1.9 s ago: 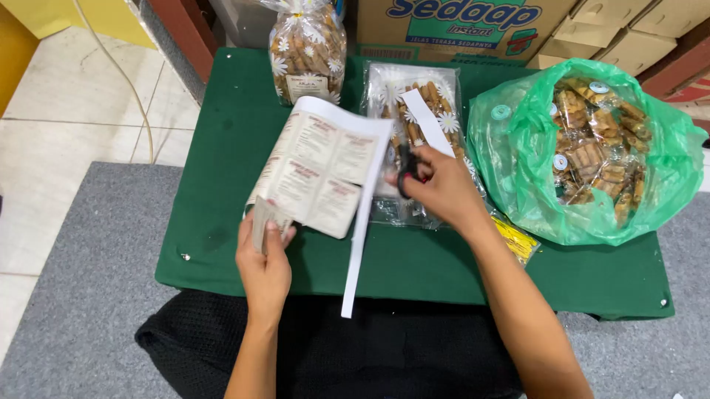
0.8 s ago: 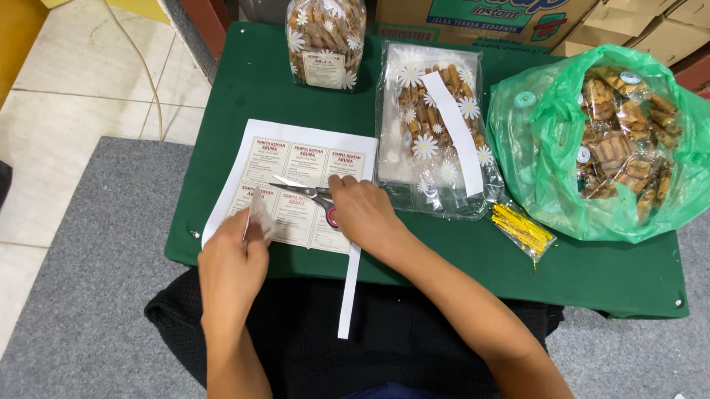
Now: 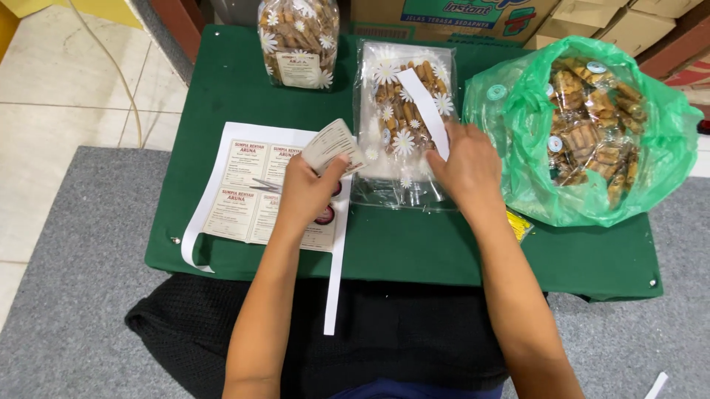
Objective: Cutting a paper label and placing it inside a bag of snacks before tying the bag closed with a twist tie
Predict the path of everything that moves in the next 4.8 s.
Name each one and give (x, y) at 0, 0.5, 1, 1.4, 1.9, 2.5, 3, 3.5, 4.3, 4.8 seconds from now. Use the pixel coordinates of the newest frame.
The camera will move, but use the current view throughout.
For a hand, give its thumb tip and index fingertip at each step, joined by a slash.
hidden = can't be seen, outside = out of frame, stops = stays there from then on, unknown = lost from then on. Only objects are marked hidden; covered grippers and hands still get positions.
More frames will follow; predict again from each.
single paper label: (332, 149) (361, 140) (390, 142) (403, 150) (442, 173) (561, 210) (462, 202) (450, 199) (430, 134) (428, 133)
white paper strip: (426, 109) (457, 228) (493, 256) (531, 219) (508, 243) stops
left hand: (349, 161)/(346, 159) (371, 143)/(366, 133) (397, 150)/(391, 141) (407, 162)/(409, 151) (440, 177)/(439, 175) (411, 194)/(428, 166) (426, 174)/(427, 168) stops
right hand: (430, 155)/(449, 130) (497, 193)/(480, 210) (445, 201)/(443, 196) (465, 232)/(480, 232) (448, 185)/(450, 178) (571, 226)/(574, 229) (465, 205)/(467, 199) (453, 196)/(457, 185) (427, 172)/(424, 158) (418, 189)/(417, 154)

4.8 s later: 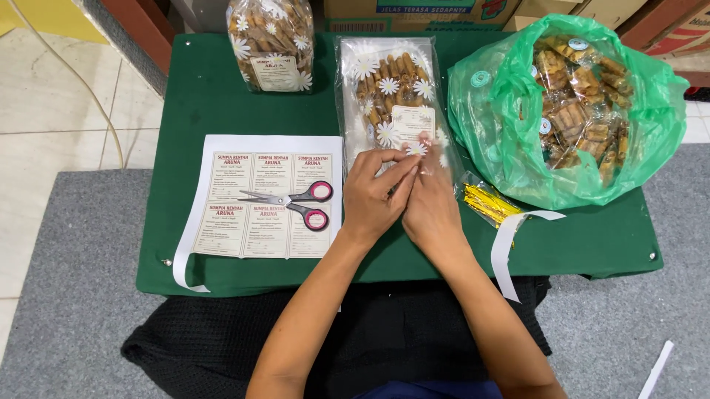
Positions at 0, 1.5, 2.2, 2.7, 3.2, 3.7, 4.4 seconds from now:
single paper label: (413, 129) (389, 71) (389, 73) (389, 73) (389, 73) (389, 73) hidden
daisy-print bag of snacks: (399, 109) (396, 107) (398, 107) (396, 108) (398, 109) (400, 109) (421, 73)
left hand: (412, 165)/(416, 159) (409, 165)/(414, 156) (406, 167)/(418, 157) (410, 173)/(420, 163) (376, 176)/(404, 154) (384, 179)/(403, 158) (395, 3)/outside
right hand: (409, 184)/(405, 149) (375, 137)/(386, 92) (411, 179)/(412, 163) (414, 187)/(411, 165) (461, 185)/(465, 170) (457, 175)/(444, 141) outside/(498, 11)

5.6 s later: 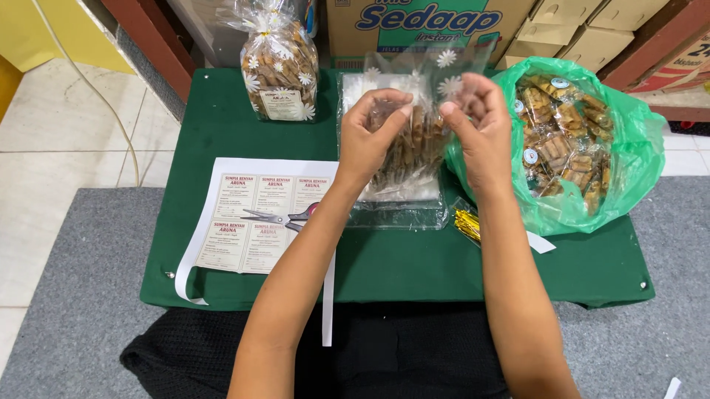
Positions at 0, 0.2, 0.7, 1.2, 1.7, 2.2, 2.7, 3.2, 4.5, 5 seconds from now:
single paper label: hidden hidden hidden (379, 153) (397, 162) (399, 164) (401, 165) (400, 167) (399, 171) (406, 173)
daisy-print bag of snacks: (415, 131) (409, 123) (418, 119) (401, 119) (404, 119) (402, 119) (401, 123) (402, 124) (404, 134) (409, 133)
left hand: (409, 108)/(404, 95) (396, 101)/(391, 95) (351, 152)/(388, 94) (360, 80)/(390, 69) (388, 131)/(384, 107) (397, 136)/(388, 103) (404, 126)/(390, 82) (407, 133)/(392, 79) (403, 113)/(395, 84) (411, 107)/(407, 97)
right hand: (442, 105)/(466, 77) (430, 127)/(458, 98) (377, 153)/(444, 93) (409, 125)/(426, 78) (425, 113)/(447, 79) (421, 119)/(443, 80) (420, 119)/(438, 88) (413, 123)/(436, 73) (423, 103)/(431, 87) (423, 102)/(429, 89)

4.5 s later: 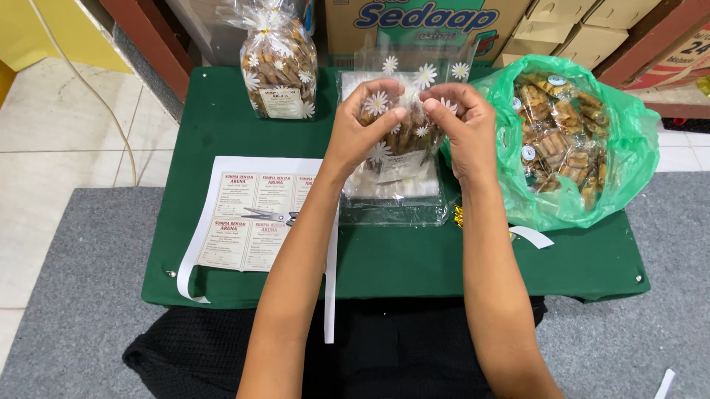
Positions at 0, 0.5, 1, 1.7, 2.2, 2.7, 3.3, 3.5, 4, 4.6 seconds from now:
daisy-print bag of snacks: (406, 131) (411, 130) (411, 131) (415, 132) (419, 139) (412, 142) (412, 134) stops
left hand: (405, 110)/(396, 81) (412, 104)/(408, 94) (405, 93)/(413, 90) (406, 96)/(418, 102) (413, 90)/(421, 97) (394, 86)/(419, 60) (398, 119)/(404, 96) (395, 113)/(400, 100) (400, 109)/(401, 97) (405, 114)/(405, 83)
right hand: (424, 100)/(432, 84) (424, 99)/(430, 86) (437, 93)/(427, 91) (417, 115)/(427, 112) (425, 116)/(430, 110) (396, 131)/(400, 93) (411, 107)/(420, 104) (406, 114)/(418, 109) (406, 119)/(411, 92) (404, 117)/(407, 107)

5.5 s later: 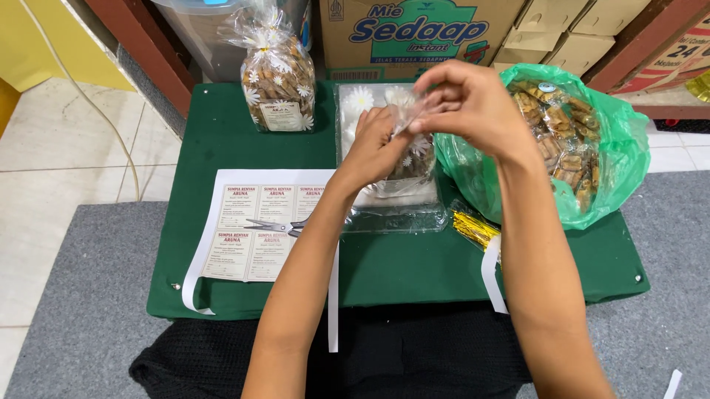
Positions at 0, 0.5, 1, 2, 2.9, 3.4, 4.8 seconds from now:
left hand: (415, 125)/(425, 108) (415, 137)/(421, 135) (416, 140)/(427, 139) (405, 121)/(420, 121) (407, 128)/(418, 133) (413, 136)/(418, 139) (408, 127)/(413, 114)
right hand: (414, 132)/(416, 97) (407, 150)/(410, 110) (409, 125)/(414, 118) (410, 139)/(419, 125) (411, 134)/(419, 116) (419, 133)/(426, 118) (414, 126)/(414, 123)

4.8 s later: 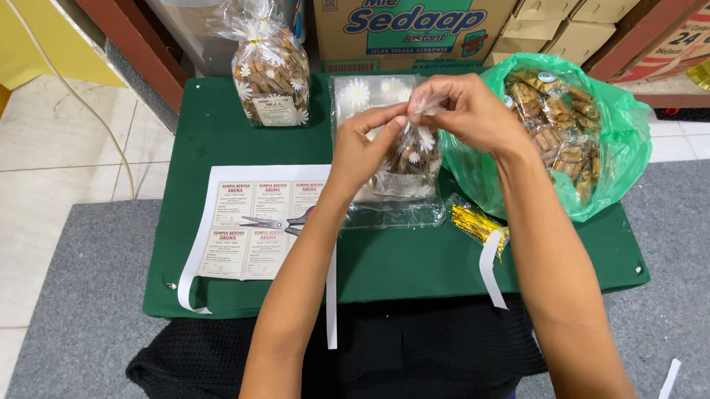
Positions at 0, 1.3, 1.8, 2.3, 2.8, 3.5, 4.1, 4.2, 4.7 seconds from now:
white paper strip: (488, 259) (489, 264) (550, 300) (550, 300) (550, 300) (550, 300) (550, 300) (550, 300) hidden
daisy-print bag of snacks: (410, 151) (407, 137) stops
packet of gold twist ties: (477, 224) (477, 224) (477, 224) (477, 224) (484, 225) (474, 230) (464, 234) stops
single gold twist tie: hidden hidden hidden hidden hidden (487, 223) (486, 216) (488, 220) (476, 133)
left hand: (403, 120)/(409, 107) (412, 114)/(391, 139) (412, 113)/(402, 134) (411, 112)/(399, 132) (412, 111)/(401, 130) (411, 111)/(410, 123) (411, 111)/(411, 121) (411, 110)/(409, 123) (412, 109)/(396, 131)
right hand: (409, 119)/(410, 116) (481, 214)/(473, 215) (535, 258)/(527, 239) (522, 225)/(519, 224) (502, 216)/(502, 219) (493, 224)/(488, 220) (496, 225)/(497, 227) (500, 225)/(499, 232) (487, 138)/(479, 149)

